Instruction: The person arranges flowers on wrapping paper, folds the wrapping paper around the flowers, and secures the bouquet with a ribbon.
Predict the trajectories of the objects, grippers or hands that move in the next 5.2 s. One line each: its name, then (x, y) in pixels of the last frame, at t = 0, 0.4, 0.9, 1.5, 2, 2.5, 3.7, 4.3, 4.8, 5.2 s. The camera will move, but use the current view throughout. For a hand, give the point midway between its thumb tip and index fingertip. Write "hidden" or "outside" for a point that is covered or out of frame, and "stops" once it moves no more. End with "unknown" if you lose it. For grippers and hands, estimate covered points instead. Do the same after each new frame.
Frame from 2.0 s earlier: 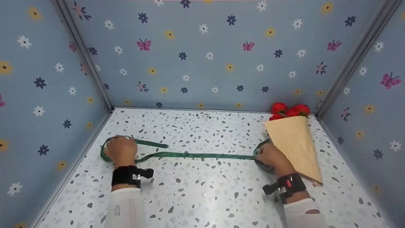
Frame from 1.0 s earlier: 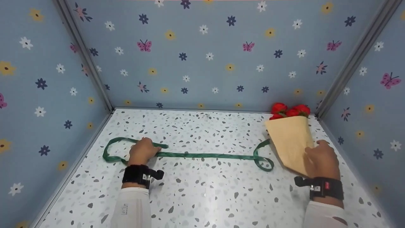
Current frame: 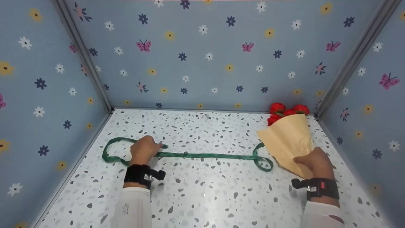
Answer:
red flower bouquet in tan paper: (289, 138) (288, 138) (288, 137) (289, 137) (291, 134) (294, 108) (221, 105) (203, 110) (199, 109) (201, 113)
left hand: (155, 144) (155, 143) (156, 144) (159, 143) (163, 141) (188, 133) (200, 128) (210, 124) (206, 124) (203, 124)
right hand: (300, 154) (298, 157) (298, 154) (299, 151) (300, 148) (300, 124) (230, 127) (212, 139) (216, 136) (208, 149)

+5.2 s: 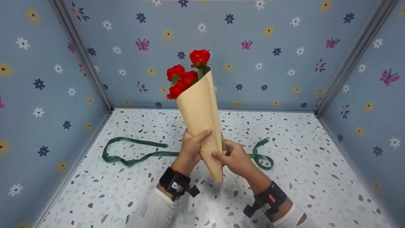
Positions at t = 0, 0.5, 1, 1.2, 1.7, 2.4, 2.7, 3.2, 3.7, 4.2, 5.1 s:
red flower bouquet in tan paper: (200, 112) (206, 134) (206, 137) stops
green ribbon: (177, 154) (177, 154) (177, 154) (177, 154) (191, 155) (189, 158) (190, 157) (190, 157) (193, 156) (192, 157) (189, 156)
left hand: (202, 123) (202, 138) (195, 136) (195, 136) (181, 144) (156, 151) (151, 150) (162, 151) (144, 144) (150, 150) (147, 140)
right hand: (207, 148) (207, 162) (209, 165) (216, 159) (243, 155) (261, 156) (265, 155) (265, 155) (265, 154) (266, 154) (258, 147)

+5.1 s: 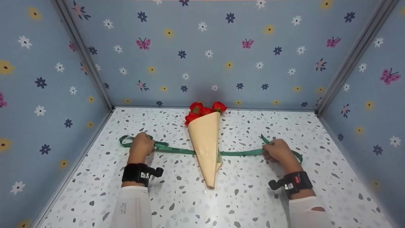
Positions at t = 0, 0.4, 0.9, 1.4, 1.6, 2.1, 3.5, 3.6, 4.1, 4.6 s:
green ribbon: (192, 152) (192, 151) (193, 150) (193, 151) (193, 150) (199, 139) (204, 140) (204, 140) (201, 140) (202, 145)
left hand: (148, 138) (157, 118) (168, 115) (179, 117) (185, 118) (197, 122) (197, 125) (194, 123) (172, 134) (191, 149)
right hand: (259, 146) (253, 128) (246, 129) (244, 130) (239, 126) (213, 126) (204, 135) stops

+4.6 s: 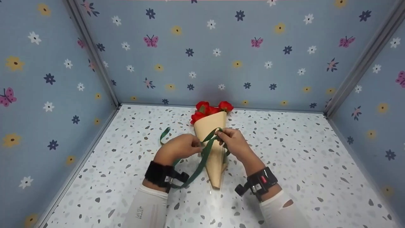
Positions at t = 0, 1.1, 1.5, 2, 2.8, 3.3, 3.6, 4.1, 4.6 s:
green ribbon: (208, 144) (211, 144) (212, 144) (212, 141) (211, 135) (216, 139) (216, 141) (211, 148) (210, 151)
left hand: (197, 149) (203, 140) (210, 137) (207, 136) (195, 123) (179, 127) (168, 127) (156, 141) (172, 137)
right hand: (212, 131) (210, 138) (211, 136) (211, 134) (234, 123) (256, 114) (256, 117) (272, 113) (265, 133)

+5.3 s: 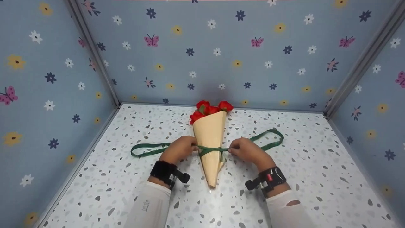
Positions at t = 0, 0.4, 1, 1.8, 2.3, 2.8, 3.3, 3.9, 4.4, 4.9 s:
green ribbon: (211, 149) (211, 151) (212, 151) (212, 150) (214, 150) (215, 150) (214, 150) (207, 140) stops
left hand: (193, 147) (183, 151) (175, 148) (172, 145) (183, 131) (193, 127) (196, 130) (197, 129) (201, 127) (197, 131)
right hand: (225, 150) (235, 152) (246, 155) (250, 149) (254, 138) (251, 129) (235, 124) (195, 108) (206, 129) (210, 131)

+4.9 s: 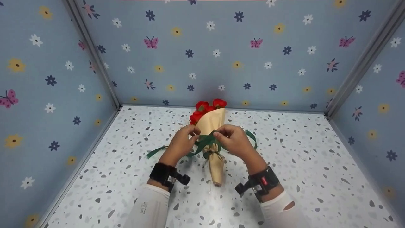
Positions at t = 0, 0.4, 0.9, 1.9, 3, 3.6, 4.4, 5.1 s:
green ribbon: (208, 142) (208, 142) (209, 144) (210, 147) (207, 148) (203, 151) stops
left hand: (196, 132) (192, 139) (189, 142) (195, 150) (207, 135) (196, 132) stops
right hand: (210, 132) (210, 133) (212, 132) (216, 130) (212, 131) (207, 151) (185, 184) (203, 157)

